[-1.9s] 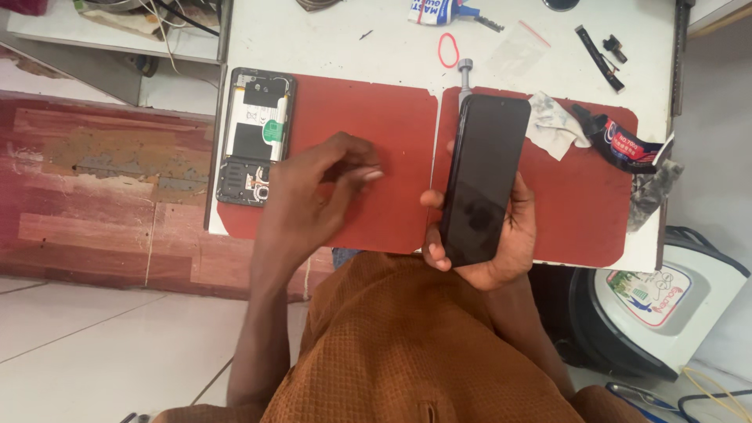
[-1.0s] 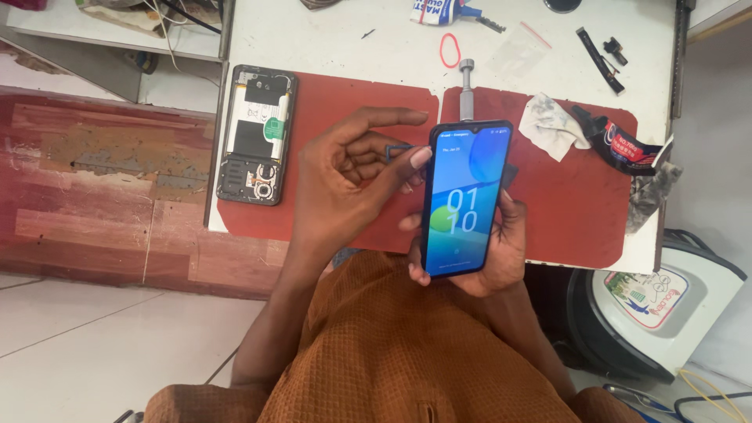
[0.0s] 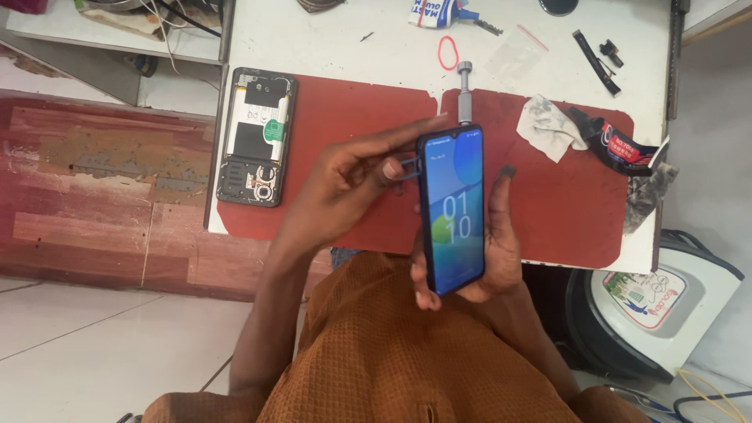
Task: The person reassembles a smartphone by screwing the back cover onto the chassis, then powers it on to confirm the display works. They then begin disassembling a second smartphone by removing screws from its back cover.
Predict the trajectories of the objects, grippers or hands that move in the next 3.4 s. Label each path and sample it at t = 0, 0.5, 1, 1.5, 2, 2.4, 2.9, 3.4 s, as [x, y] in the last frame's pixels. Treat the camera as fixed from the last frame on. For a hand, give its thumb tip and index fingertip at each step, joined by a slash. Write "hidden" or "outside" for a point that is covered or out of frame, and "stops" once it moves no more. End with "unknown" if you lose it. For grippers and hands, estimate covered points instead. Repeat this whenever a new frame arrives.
smartphone with blue lock screen: [454, 211] [463, 221] [459, 230] [453, 232] [452, 236] [438, 218] [437, 210] [428, 201]
left hand: [404, 167]/[431, 120] [445, 177]/[462, 143] [445, 189]/[463, 156] [430, 194]/[447, 152] [425, 198]/[445, 156] [391, 169]/[430, 119] [391, 153]/[429, 110] [387, 131]/[401, 167]
right hand: [518, 179]/[416, 207] [502, 179]/[445, 249] [502, 183]/[443, 252] [502, 186]/[431, 254] [504, 187]/[425, 261] [491, 195]/[407, 191] [491, 201]/[409, 181] [479, 184]/[397, 176]

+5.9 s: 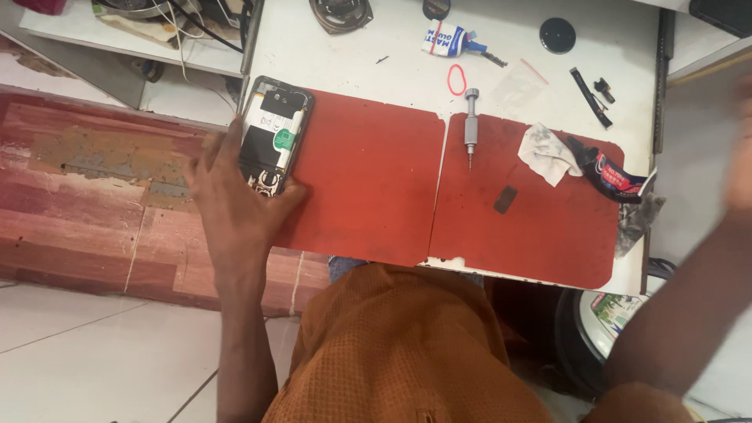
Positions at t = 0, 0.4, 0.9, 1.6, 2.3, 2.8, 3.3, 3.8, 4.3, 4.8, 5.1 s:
opened phone chassis with exposed battery: [274, 136] [274, 137] [376, 169] [377, 185] [470, 147] [466, 215] [593, 167] [537, 143] [538, 148] [532, 146] [529, 144]
dark phone back cover: hidden hidden hidden [385, 143] [408, 109] [428, 141] [427, 144] [429, 151] [421, 141] [432, 144] [427, 136]
left hand: [299, 190]/[237, 120] [291, 180]/[243, 120] [365, 221]/[352, 139] [326, 154]/[341, 126] [337, 156]/[335, 120] [415, 179]/[370, 87] [430, 177]/[388, 90] [436, 190]/[429, 99] [433, 177]/[425, 124] [447, 169]/[408, 100] [441, 167]/[416, 99]

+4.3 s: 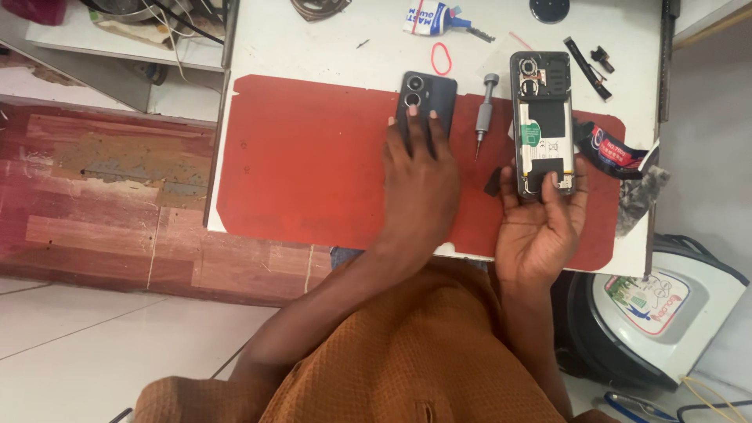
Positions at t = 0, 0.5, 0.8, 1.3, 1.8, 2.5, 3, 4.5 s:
opened phone chassis with exposed battery: [543, 125] [536, 123] [532, 121] [508, 122] [435, 157] [439, 166] [439, 166] [435, 177]
dark phone back cover: [424, 127] [435, 129] [430, 121] [399, 82] [344, 140] [360, 150] [369, 165] [349, 151]
gray precision screwdriver: [484, 114] [484, 114] [484, 114] [484, 114] [484, 114] [484, 114] [492, 111] [562, 37]
left hand: [438, 162]/[427, 108] [452, 153]/[408, 86] [446, 152]/[417, 84] [386, 114]/[386, 72] [329, 150]/[317, 104] [370, 163]/[360, 141] [385, 186]/[377, 161] [446, 147]/[454, 136]
right hand: [555, 180]/[579, 155] [553, 174]/[575, 148] [550, 173]/[570, 144] [513, 177]/[540, 130] [420, 218]/[469, 152] [433, 230]/[471, 163] [491, 133]/[496, 112] [510, 77]/outside

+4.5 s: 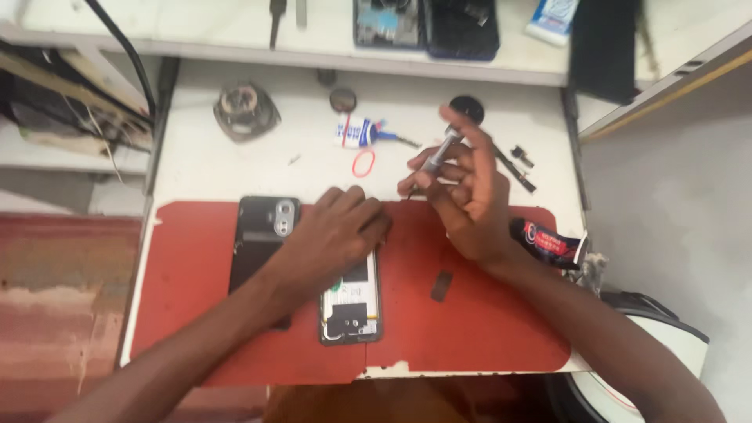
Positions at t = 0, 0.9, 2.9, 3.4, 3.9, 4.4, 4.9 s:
opened phone chassis with exposed battery: [351, 286] [324, 279] stops
gray precision screwdriver: [436, 160] [394, 193] [367, 190] [362, 201] [348, 225] [394, 203] [396, 207]
orange and white battery box: hidden hidden hidden outside [297, 255] [316, 198] [308, 209]
left hand: [373, 239]/[380, 227] [331, 158]/[307, 162] outside outside [337, 302]/[358, 241] [355, 217]/[377, 165] [363, 210]/[384, 188]
right hand: [419, 175]/[445, 107] [401, 198]/[428, 128] [404, 198]/[412, 145] [415, 201]/[421, 169] [375, 257]/[360, 239] [391, 219]/[387, 212] [396, 233]/[397, 199]

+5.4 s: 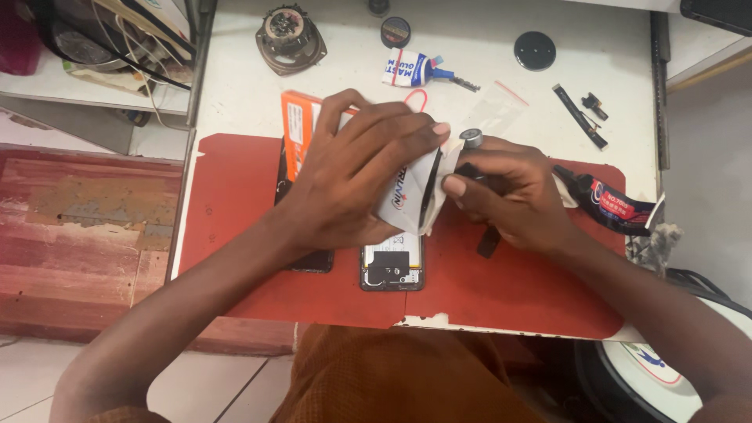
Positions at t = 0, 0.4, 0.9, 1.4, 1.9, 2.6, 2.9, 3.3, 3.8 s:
gray precision screwdriver: [470, 150] [499, 156] [507, 166] [560, 144] [521, 129] [578, 119] [576, 106] [572, 87] hidden
orange and white battery box: [367, 162] [349, 143] [338, 150] [314, 114] [309, 120] [343, 121] [345, 131] [322, 100] [392, 204]
black plastic battery tray: hidden hidden hidden [473, 133] [491, 131] [510, 140] [482, 129] [417, 203] hidden
red phone battery: hidden hidden hidden [436, 136] [448, 138] [468, 151] [455, 185] [423, 128] hidden
left hand: [429, 212]/[436, 130] [412, 173]/[436, 145] [409, 153]/[425, 127] [389, 118]/[402, 71] [378, 120]/[409, 80] [402, 135]/[443, 110] [408, 141]/[440, 126] [366, 133]/[370, 109] [436, 263]/[502, 177]
right hand: [451, 186]/[442, 188] [428, 188]/[453, 140] [436, 184]/[447, 166] [497, 138]/[507, 140] [455, 149]/[480, 87] [492, 185]/[521, 142] [504, 170]/[490, 130] [493, 136]/[512, 90] [667, 90]/[688, 103]

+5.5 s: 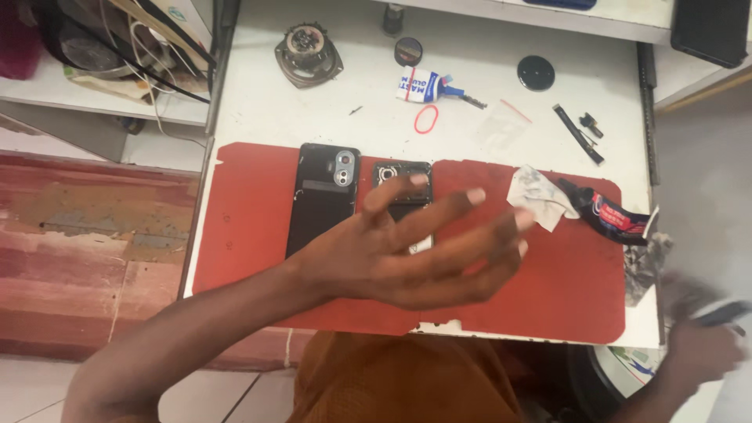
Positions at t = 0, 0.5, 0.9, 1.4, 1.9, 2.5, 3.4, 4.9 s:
gray precision screwdriver: [717, 315] hidden hidden hidden hidden [447, 149] [446, 160] [438, 182]
left hand: [454, 244]/[496, 241] [394, 133]/[391, 114] [392, 136]/[386, 121] [390, 138]/[384, 124] [385, 135]/[382, 124] [375, 120]/[359, 117] [376, 118]/[372, 111] [404, 170]/[398, 160]
right hand: [691, 285]/outside [604, 299]/[627, 313] [614, 293]/[630, 300] [626, 311]/[639, 315] unknown

